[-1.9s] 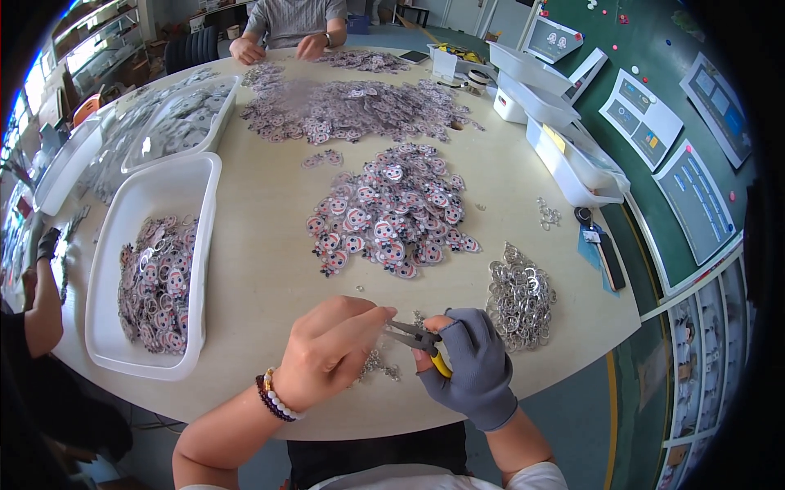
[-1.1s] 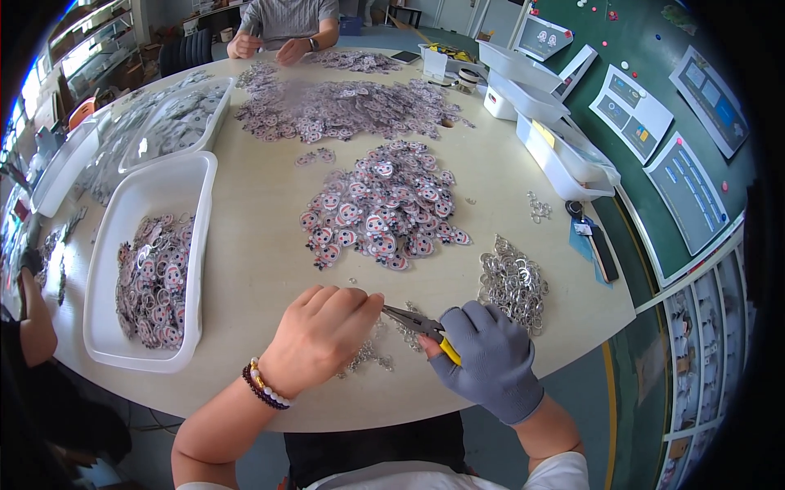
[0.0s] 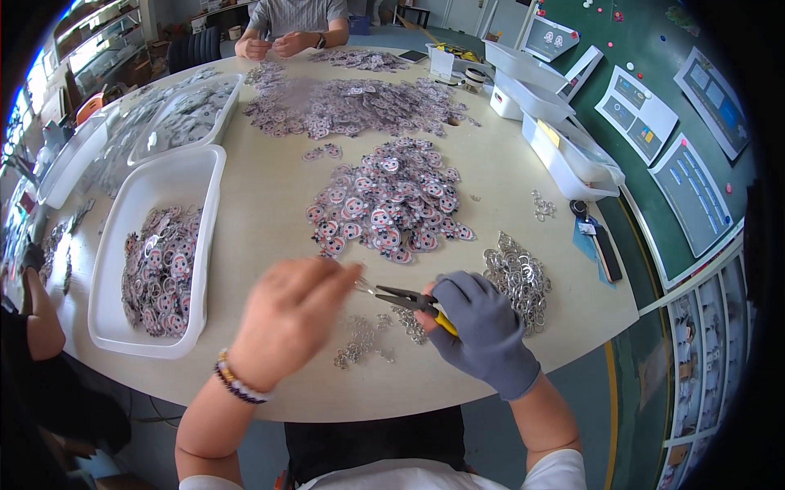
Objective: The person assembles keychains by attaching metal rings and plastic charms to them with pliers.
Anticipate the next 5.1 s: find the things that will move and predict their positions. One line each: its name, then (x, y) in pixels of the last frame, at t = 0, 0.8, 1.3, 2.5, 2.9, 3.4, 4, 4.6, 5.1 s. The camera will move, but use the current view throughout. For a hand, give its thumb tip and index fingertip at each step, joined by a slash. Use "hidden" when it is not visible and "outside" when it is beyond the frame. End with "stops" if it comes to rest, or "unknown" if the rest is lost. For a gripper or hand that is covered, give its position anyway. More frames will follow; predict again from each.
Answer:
yellow-handled pliers: (422, 303) (347, 268) (403, 276) (428, 248) (423, 254) (440, 290) (493, 256) (499, 258) (481, 271)
cartoon plastic charm: (331, 247) hidden hidden (388, 275) (384, 285) (388, 286) (392, 288) hidden hidden
metal key ring with chain: hidden hidden hidden hidden hidden hidden hidden (469, 277) (444, 298)
left hand: (324, 296)/(346, 262) (322, 237)/(308, 225) (325, 256)/(323, 237) (368, 284)/(369, 286) (364, 300)/(368, 289) (394, 312)/(413, 304) (387, 300)/(391, 293) (396, 332)/(417, 313) (399, 327)/(413, 315)
right hand: (422, 317)/(435, 298) (362, 276)/(366, 266) (402, 289)/(410, 274) (407, 277)/(408, 273) (408, 283)/(408, 279) (413, 310)/(416, 309) (498, 264)/(509, 258) (477, 274)/(475, 277) (456, 291)/(449, 291)

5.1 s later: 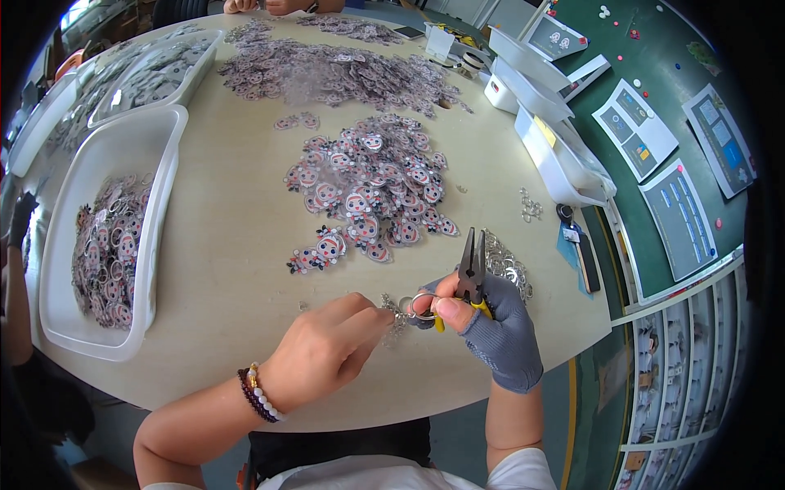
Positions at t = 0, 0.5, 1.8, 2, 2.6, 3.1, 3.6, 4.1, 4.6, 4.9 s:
yellow-handled pliers: (471, 282) (475, 285) (467, 304) (439, 342) (426, 346) (427, 323) (351, 322) (415, 292) (429, 281) (428, 280)
cartoon plastic charm: (330, 245) (330, 245) (330, 245) (330, 245) (330, 245) (330, 245) (330, 245) (334, 249) (375, 306) (377, 310)
left hand: (369, 333)/(385, 321) (363, 335)/(385, 320) (376, 338)/(392, 322) (372, 334)/(393, 321) (367, 342)/(392, 322) (279, 282)/(301, 236) (202, 238)/(205, 199) (331, 271)/(316, 243) (373, 324)/(369, 301) (377, 331)/(375, 307)
right hand: (440, 303)/(431, 301) (443, 306)/(435, 303) (425, 332)/(422, 318) (420, 351)/(427, 322) (415, 356)/(427, 335) (412, 338)/(423, 318) (373, 330)/(372, 318) (397, 310)/(398, 299) (402, 303)/(404, 292) (402, 307)/(405, 294)

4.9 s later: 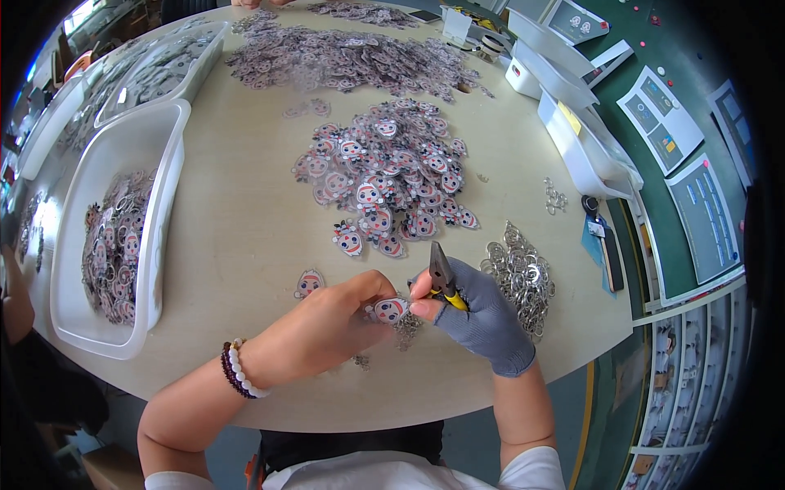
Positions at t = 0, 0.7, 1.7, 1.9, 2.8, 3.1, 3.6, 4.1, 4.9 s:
yellow-handled pliers: (444, 279) (477, 261) (525, 271) (515, 282) (488, 318) (458, 337) (448, 342) (449, 343) (453, 349)
cartoon plastic charm: (388, 311) (365, 287) hidden hidden hidden hidden hidden hidden hidden
metal key ring with chain: hidden hidden (485, 282) (463, 307) hidden hidden hidden hidden hidden
left hand: (387, 332)/(386, 307) (371, 300)/(377, 295) (388, 335)/(399, 316) (389, 344)/(403, 326) (383, 340)/(412, 315) (379, 334)/(404, 310) (378, 337)/(404, 313) (388, 343)/(409, 314) (372, 341)/(412, 315)
right hand: (415, 307)/(419, 294) (466, 274)/(476, 264) (494, 284)/(495, 281) (477, 312)/(474, 305) (461, 333)/(463, 318) (444, 346)/(457, 321) (432, 354)/(448, 331) (431, 352)/(450, 338) (437, 362)/(455, 339)

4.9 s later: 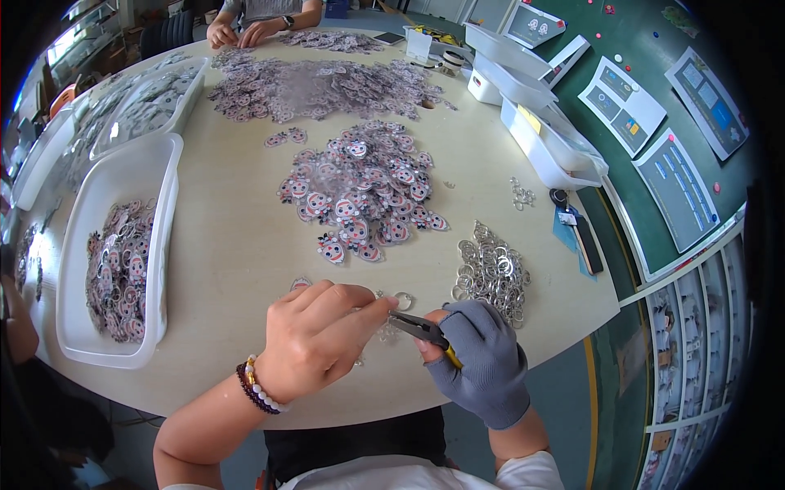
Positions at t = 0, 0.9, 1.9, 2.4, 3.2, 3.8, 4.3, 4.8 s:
yellow-handled pliers: (432, 332) (435, 325) (413, 286) (371, 279) (357, 301) (328, 311) (367, 289) (382, 284)
cartoon plastic charm: (300, 287) (300, 287) (300, 287) (302, 291) (288, 322) (285, 320) (291, 304) (339, 309)
left hand: (358, 330)/(389, 301) (371, 327)/(391, 313) (113, 256)/(112, 210) (309, 305)/(292, 276) (284, 282)/(286, 277) (285, 332)/(287, 310) (300, 311)/(291, 305) (339, 320)/(348, 311)
right hand: (419, 345)/(432, 322) (426, 338)/(436, 303) (407, 296)/(415, 284) (372, 294)/(382, 278) (374, 306)/(375, 295) (347, 318)/(348, 302) (353, 305)/(364, 294) (365, 311)/(367, 307)

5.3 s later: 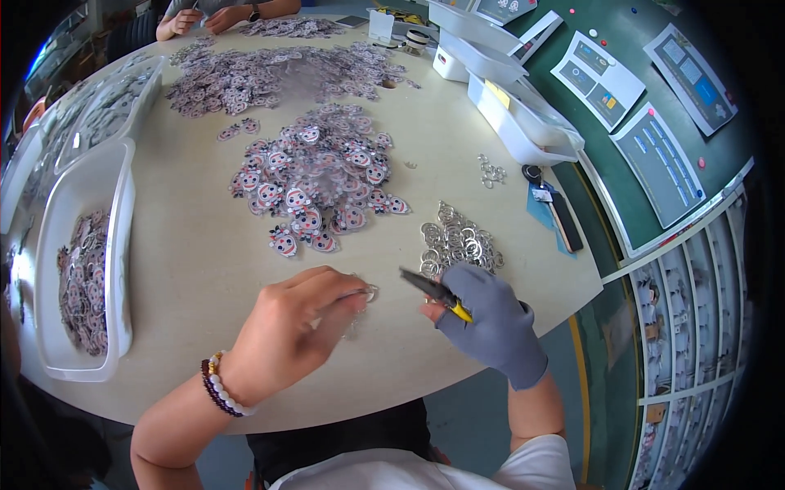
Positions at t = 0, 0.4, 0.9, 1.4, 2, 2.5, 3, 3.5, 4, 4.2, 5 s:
yellow-handled pliers: (445, 298) (435, 304) (467, 319) (449, 324) (454, 336) (412, 348) (436, 328) (387, 361) (385, 366) (379, 365) (392, 279)
metal key ring with chain: hidden hidden (424, 335) (406, 345) (411, 354) hidden hidden hidden hidden hidden hidden
left hand: (350, 309)/(355, 296) (327, 330)/(335, 316) (356, 372)/(369, 358) (360, 367)/(365, 356) (349, 371)/(365, 353) (349, 370)/(366, 348) (338, 357)/(354, 341) (331, 358)/(347, 340) (331, 355)/(345, 344) (315, 351)/(339, 337) (70, 278)/(61, 238)
right hand: (428, 308)/(437, 299) (441, 317)/(448, 305) (438, 338)/(433, 336) (421, 348)/(415, 346) (422, 359)/(420, 352) (378, 355)/(388, 348) (416, 375)/(399, 309) (388, 381)/(380, 330) (383, 379)/(385, 352) (370, 378)/(381, 354) (387, 294)/(394, 284)

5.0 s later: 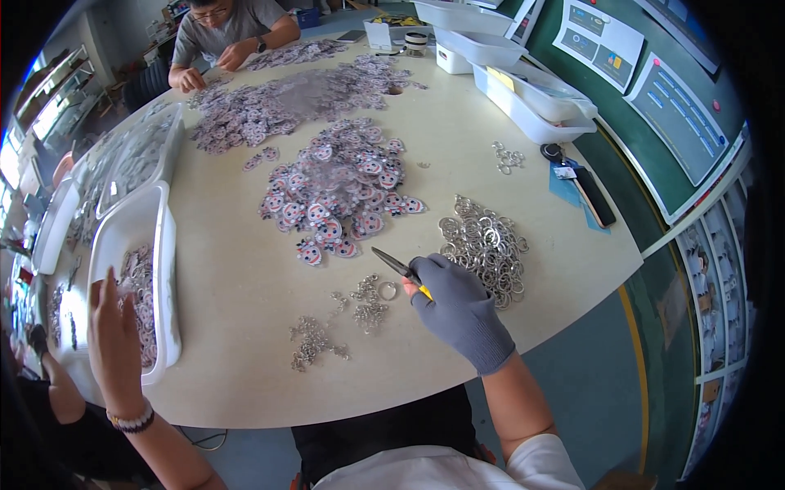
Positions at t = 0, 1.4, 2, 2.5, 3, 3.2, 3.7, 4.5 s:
yellow-handled pliers: (411, 276) (451, 223) (342, 274) (345, 256) (342, 264) (332, 270) (389, 244) (378, 277)
cartoon plastic charm: (309, 252) (285, 260) (277, 252) (280, 249) (277, 249) (270, 248) (321, 272) (313, 275)
left hand: (120, 301)/(109, 269) (290, 259)/(287, 257) (281, 248)/(281, 249) (283, 245)/(282, 246) (283, 244)/(281, 247) (276, 242)/(275, 244) (319, 273)/(320, 263) (331, 286)/(324, 288)
right hand: (407, 290)/(413, 280) (445, 234)/(448, 215) (351, 285)/(355, 272) (348, 273)/(349, 265) (349, 279)/(350, 267) (342, 284)/(342, 273) (367, 272)/(376, 270) (353, 308)/(360, 303)

